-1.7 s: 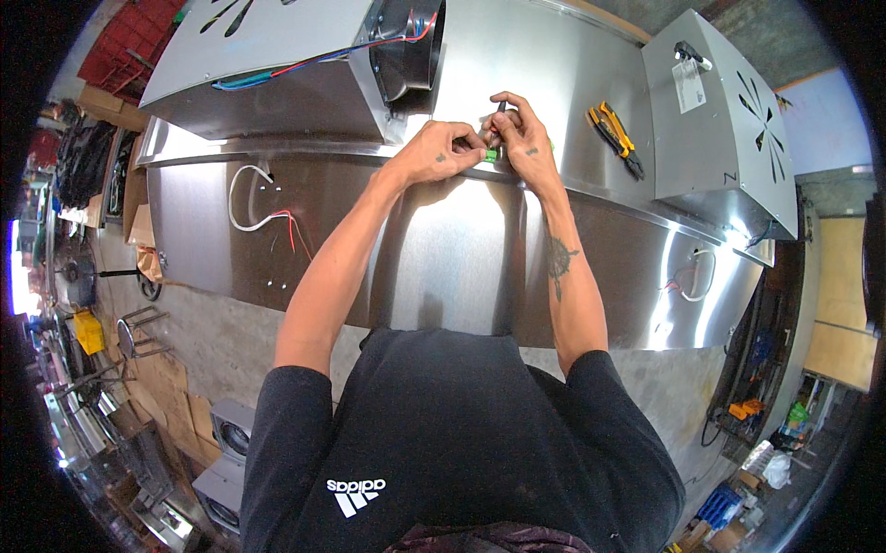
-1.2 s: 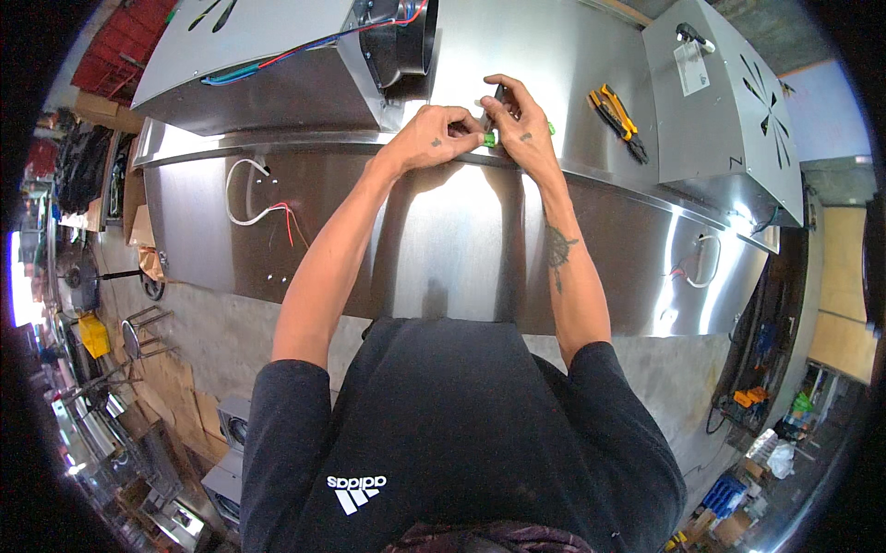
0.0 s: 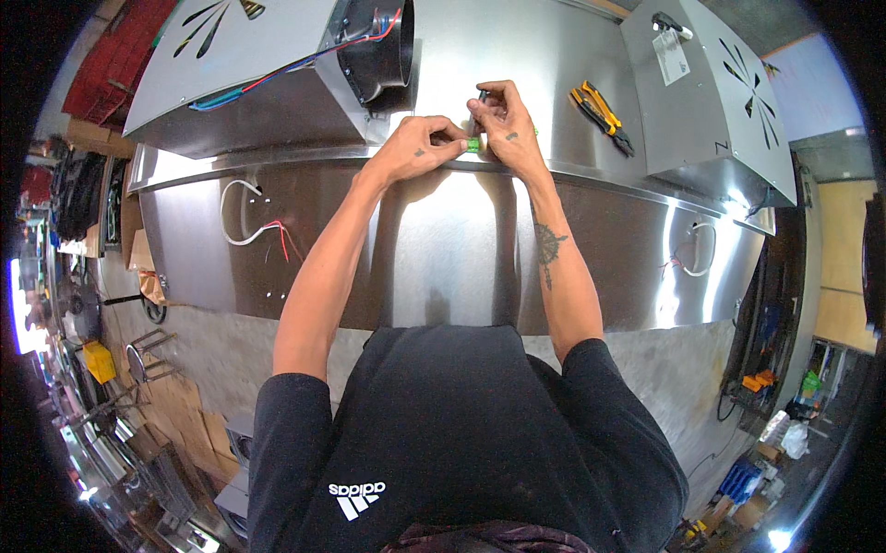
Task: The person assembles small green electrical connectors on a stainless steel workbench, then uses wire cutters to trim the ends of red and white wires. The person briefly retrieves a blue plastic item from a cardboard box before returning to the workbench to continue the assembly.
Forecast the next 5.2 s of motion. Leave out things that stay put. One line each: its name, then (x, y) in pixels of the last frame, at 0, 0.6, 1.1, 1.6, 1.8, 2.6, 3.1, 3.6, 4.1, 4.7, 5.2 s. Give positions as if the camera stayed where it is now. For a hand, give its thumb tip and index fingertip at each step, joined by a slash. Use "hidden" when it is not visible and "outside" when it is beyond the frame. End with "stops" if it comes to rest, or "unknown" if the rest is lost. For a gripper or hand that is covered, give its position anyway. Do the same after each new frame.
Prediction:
green terminal block connector: (472, 144) (414, 124) (428, 118) (433, 118) (429, 119) (424, 106) (420, 108) (415, 106) (422, 113) (472, 146) (471, 147)
small black screwdriver: (480, 104) (435, 86) (439, 74) (443, 74) (438, 75) (444, 73) (438, 74) (431, 75) (436, 77) (477, 110) (478, 108)
left hand: (463, 145)/(458, 142) (409, 117)/(408, 114) (429, 119)/(423, 109) (429, 114)/(423, 107) (427, 115)/(422, 109) (417, 103)/(414, 99) (412, 104)/(411, 100) (407, 105)/(405, 99) (417, 109)/(416, 105) (462, 148)/(461, 140) (463, 146)/(461, 142)
right hand: (470, 101)/(476, 87) (424, 91)/(429, 77) (414, 83)/(431, 62) (420, 78)/(432, 59) (413, 81)/(423, 60) (428, 80)/(434, 59) (414, 82)/(425, 60) (412, 83)/(418, 61) (413, 85)/(421, 64) (470, 109)/(470, 89) (470, 109)/(475, 89)

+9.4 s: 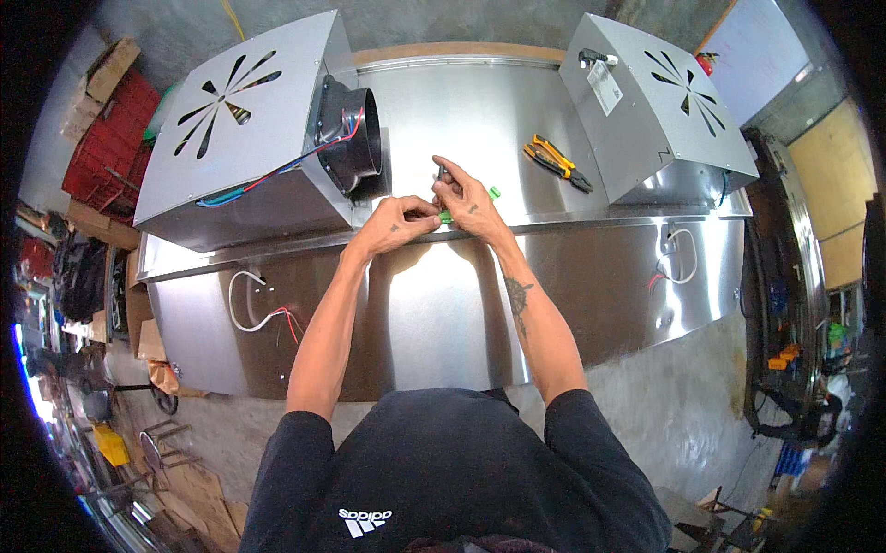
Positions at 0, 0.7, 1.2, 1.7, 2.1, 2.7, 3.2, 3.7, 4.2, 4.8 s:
green terminal block connector: (446, 217) (426, 189) stops
green terminal block connector: (494, 192) (494, 192) (485, 214) stops
small black screwdriver: (442, 181) (520, 169) (518, 181) (494, 189) (495, 194) (493, 194) (489, 195) (484, 200) (486, 197) (479, 187)
left hand: (438, 222)/(433, 216) (428, 200)/(423, 179) (485, 224)/(476, 204) (483, 229)/(470, 208) (483, 228)/(470, 209) (483, 229)/(471, 209) (484, 231)/(473, 208) (482, 230)/(470, 211) (480, 229)/(469, 209) (452, 220)/(452, 201)
right hand: (435, 184)/(433, 162) (517, 166)/(522, 150) (512, 184)/(518, 165) (488, 196)/(493, 174) (485, 202)/(490, 182) (484, 204)/(490, 184) (489, 198)/(489, 178) (487, 203)/(482, 185) (486, 203)/(484, 186) (473, 212)/(465, 187)

